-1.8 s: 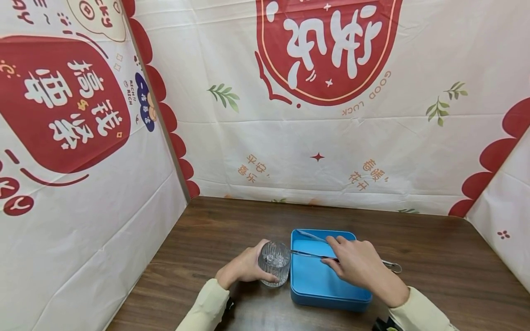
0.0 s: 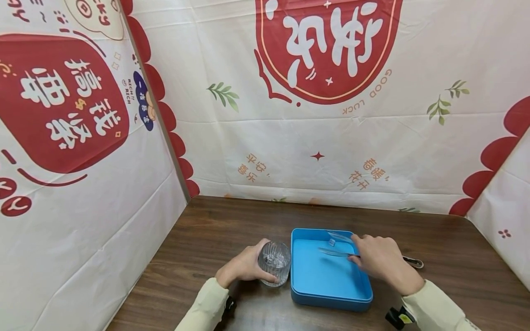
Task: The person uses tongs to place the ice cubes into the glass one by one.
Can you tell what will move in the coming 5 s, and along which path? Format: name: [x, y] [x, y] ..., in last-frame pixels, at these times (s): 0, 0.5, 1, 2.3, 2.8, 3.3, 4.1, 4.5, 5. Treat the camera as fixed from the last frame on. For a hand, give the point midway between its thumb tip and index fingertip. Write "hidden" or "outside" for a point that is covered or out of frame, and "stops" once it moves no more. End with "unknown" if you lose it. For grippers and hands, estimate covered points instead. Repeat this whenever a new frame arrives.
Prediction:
clear ice cube: [332, 243] [332, 243] [332, 243] [327, 248] [326, 248] [322, 249] [319, 246] [317, 245] [316, 242]
right hand: [359, 251] [360, 252] [357, 252] [354, 256] [353, 255] [350, 255] stops

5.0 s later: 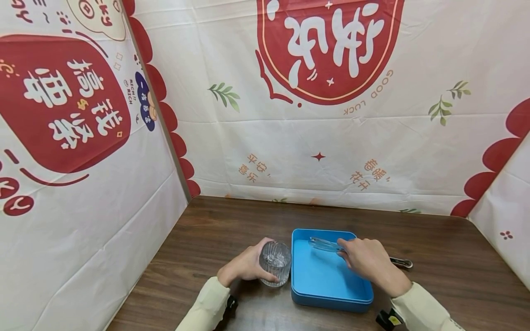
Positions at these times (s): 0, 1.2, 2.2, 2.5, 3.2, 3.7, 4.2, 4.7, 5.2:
metal tongs: [359, 254] [358, 251] [359, 250] [357, 249] [340, 248] [332, 250] [328, 251] [333, 253] [343, 251]
clear ice cube: [317, 243] [313, 239] [311, 237] [308, 237] [293, 238] [285, 240] [283, 242] hidden hidden
right hand: [349, 255] [347, 252] [347, 252] [344, 251] [329, 251] [322, 253] [319, 254] [323, 254] [334, 247]

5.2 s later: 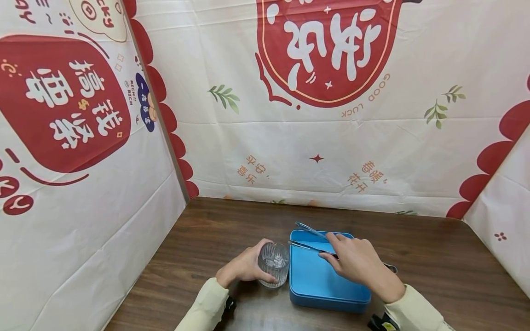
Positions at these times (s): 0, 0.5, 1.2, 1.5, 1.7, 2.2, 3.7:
metal tongs: [341, 251] [357, 246] [383, 242] [392, 246] [399, 248] [403, 250] [406, 261]
right hand: [332, 247] [347, 241] [373, 237] [382, 238] [388, 240] [396, 244] [395, 255]

